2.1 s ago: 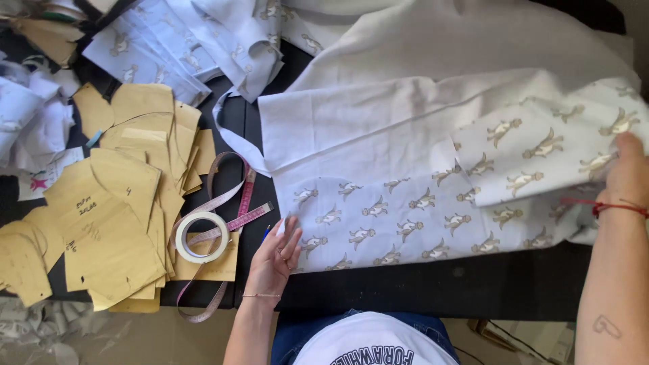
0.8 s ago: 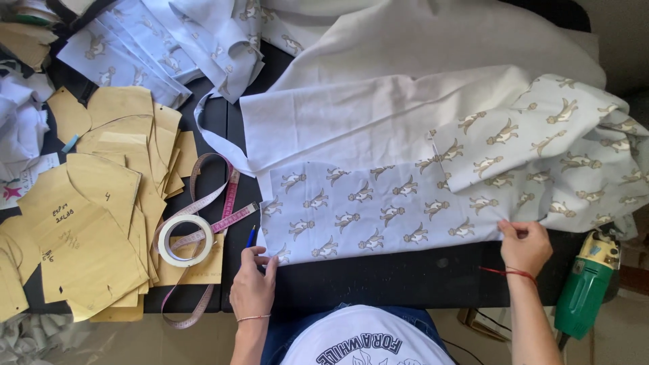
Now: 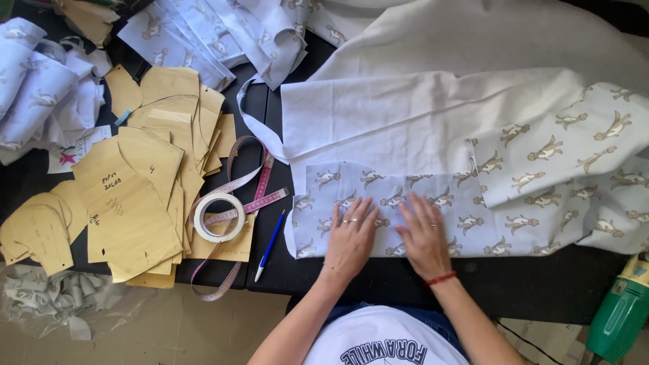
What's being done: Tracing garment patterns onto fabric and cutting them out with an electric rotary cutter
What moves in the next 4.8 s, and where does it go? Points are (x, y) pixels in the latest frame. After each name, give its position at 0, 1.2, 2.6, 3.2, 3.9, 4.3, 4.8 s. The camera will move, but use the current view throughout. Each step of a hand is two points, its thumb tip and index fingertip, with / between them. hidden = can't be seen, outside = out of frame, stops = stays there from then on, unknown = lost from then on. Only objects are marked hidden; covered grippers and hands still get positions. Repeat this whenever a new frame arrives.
blue pen with white cap: (270, 245) (243, 270) (337, 253) (451, 216) (461, 224) stops
tan paper bodice pattern piece: (124, 211) (102, 205) (161, 214) (379, 226) (379, 219) stops
left hand: (369, 228)/(374, 209) (159, 270)/(141, 233) (193, 205)/(185, 210) (379, 269)/(381, 236) (351, 258)/(374, 238) (355, 258)/(374, 236) (349, 256)/(374, 238)
right hand: (397, 227)/(402, 202) (248, 254)/(248, 256) (324, 259)/(320, 254) (427, 234)/(437, 230) (443, 234)/(451, 222) stops

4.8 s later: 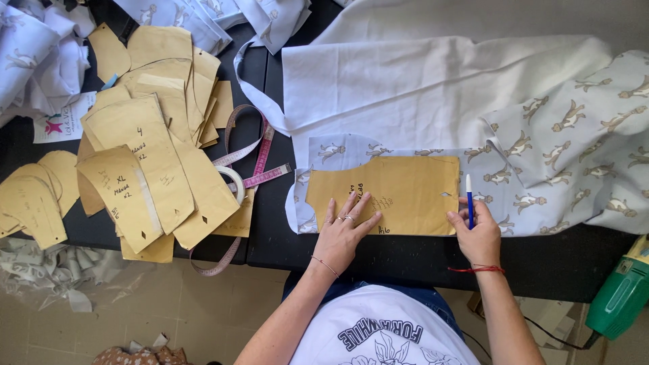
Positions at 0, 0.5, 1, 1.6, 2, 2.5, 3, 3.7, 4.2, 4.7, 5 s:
blue pen with white cap: (469, 203) (429, 189) (314, 199) (322, 177) (340, 155) (398, 158) (470, 157) (483, 181) (444, 205) (496, 206) (500, 205)
tan paper bodice pattern piece: (385, 196) (389, 196) (395, 194) (401, 194) (397, 194) (385, 199) (385, 196) (388, 191) stops
pink and white measuring tape: (253, 170) (253, 170) (253, 170) (253, 170) (253, 170) (253, 170) (253, 170) (255, 155) (263, 177) (291, 157) (297, 153)
roll of white masking tape: (231, 185) (231, 185) (231, 185) (231, 185) (231, 185) (231, 185) (231, 185) (231, 185) (298, 173) (341, 172) (341, 172)
left hand: (354, 233)/(381, 216) (365, 235)/(380, 216) (361, 229)/(368, 226) (365, 235)/(373, 225) (362, 235)/(379, 214) (360, 238)/(379, 213) (367, 243)/(383, 213) (288, 178)/(278, 164) (375, 183)/(368, 184) (451, 199)/(443, 191) (454, 196)/(439, 194)
right hand: (451, 214)/(460, 201) (408, 187)/(399, 190) (304, 216)/(309, 212) (306, 190)/(306, 187) (321, 162)/(322, 159) (377, 159)/(377, 158) (445, 155)/(445, 155) (470, 166)/(471, 159) (430, 196)/(428, 181) (475, 195)/(488, 196) (482, 194)/(494, 196)

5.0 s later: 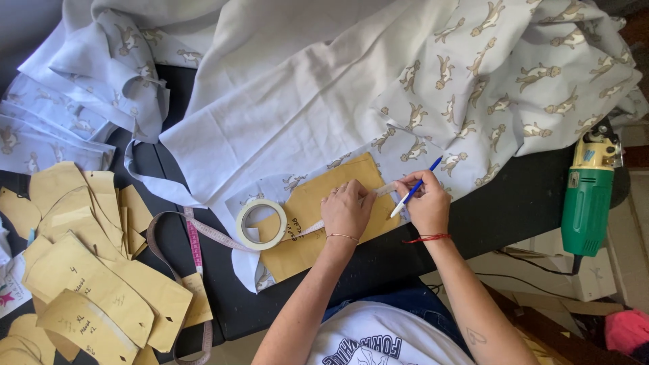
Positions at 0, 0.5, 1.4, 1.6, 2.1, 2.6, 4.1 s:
blue pen with white cap: (416, 188) (416, 189) (434, 210) (452, 218) (422, 215) (429, 210) (493, 182)
tan paper bodice pattern piece: (322, 211) (322, 211) (322, 211) (322, 211) (327, 214) (338, 210) (344, 211)
pink and white measuring tape: (203, 235) (204, 234) (203, 234) (202, 235) (188, 251) stops
left hand: (375, 196)/(361, 199) (378, 194)/(363, 199) (383, 195)/(397, 190) (369, 195)/(385, 184) (397, 229)/(380, 177) (398, 229)/(391, 171) (317, 238)/(293, 214)
right hand: (396, 184)/(407, 182) (399, 183)/(406, 182) (419, 193)/(415, 191) (444, 198)/(436, 183) (401, 212)/(416, 213) (409, 208)/(421, 209) (457, 208)/(477, 199)

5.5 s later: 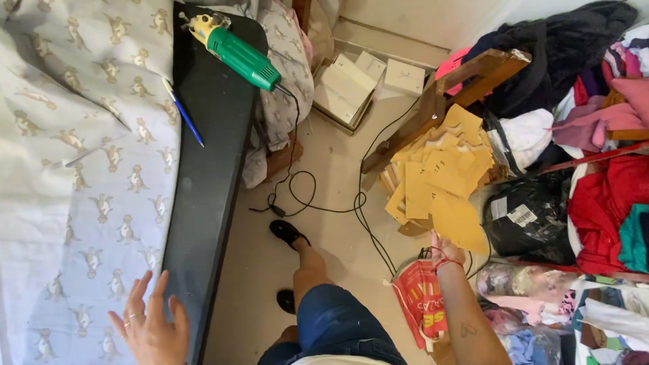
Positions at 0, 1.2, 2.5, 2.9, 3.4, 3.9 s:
green electric rotary cutter: (235, 53) (261, 67) (179, 176) (134, 175) (103, 127) (68, 149)
left hand: (169, 303)/(166, 277) (150, 245)/(137, 229) (163, 234)/(135, 220) (165, 233)/(131, 222) (158, 237)/(136, 225) (142, 249)/(125, 239)
right hand: (440, 239)/(445, 238) (242, 69)/(250, 57) (158, 197)/(165, 177) (108, 206)/(120, 176) (112, 144)/(95, 138) (73, 145)/(52, 157)

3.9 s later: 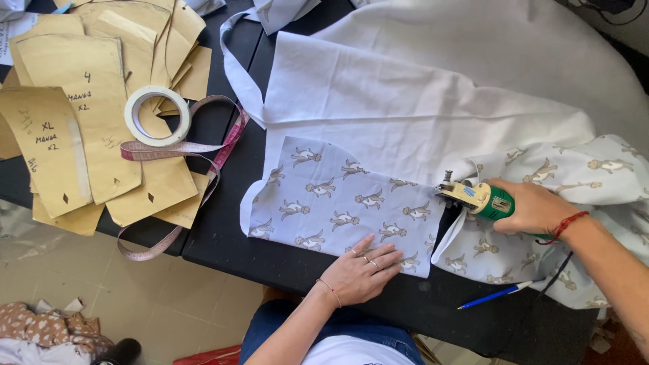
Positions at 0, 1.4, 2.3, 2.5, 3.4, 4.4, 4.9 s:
green electric rotary cutter: (487, 201) (395, 165) (349, 172) (336, 171) (321, 173) (312, 174) (329, 180)
left hand: (387, 278)/(399, 265) (314, 245)/(323, 230) (310, 247)/(319, 231) (310, 247)/(319, 231) (309, 249)/(317, 234) (311, 248)/(318, 235) (274, 197)/(266, 169)
right hand: (499, 230)/(481, 187) (409, 189)/(394, 157) (361, 199)/(352, 161) (342, 202)/(342, 166) (325, 204)/(330, 173) (316, 203)/(323, 172) (330, 215)/(336, 176)

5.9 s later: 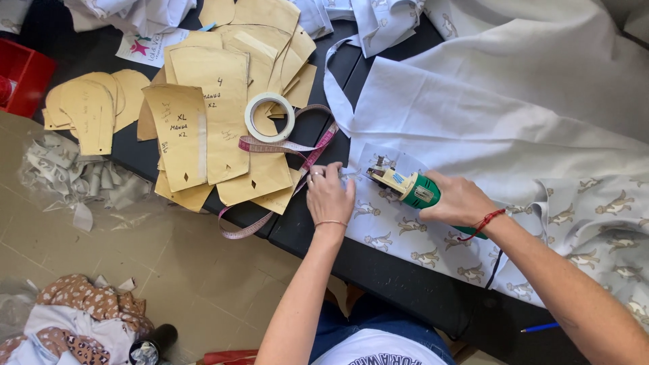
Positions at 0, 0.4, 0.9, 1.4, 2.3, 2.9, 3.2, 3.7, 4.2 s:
green electric rotary cutter: (418, 191) (419, 194) (423, 198) (493, 239) (443, 306) (330, 284) (330, 280) (338, 265) (353, 243)
left hand: (352, 183)/(339, 163) (360, 166)/(351, 166) (357, 165)/(349, 167) (365, 173)/(362, 165) (339, 210)/(342, 189) (300, 230)/(315, 220) (299, 229)/(311, 221) (299, 229)/(310, 222) (316, 223)/(310, 220)
right hand: (414, 217)/(420, 185) (415, 223)/(420, 191) (421, 224)/(422, 189) (473, 256)/(486, 227) (428, 321)/(445, 296) (310, 288)/(331, 290) (313, 277)/(333, 281) (320, 262)/(340, 265) (328, 249)/(356, 238)

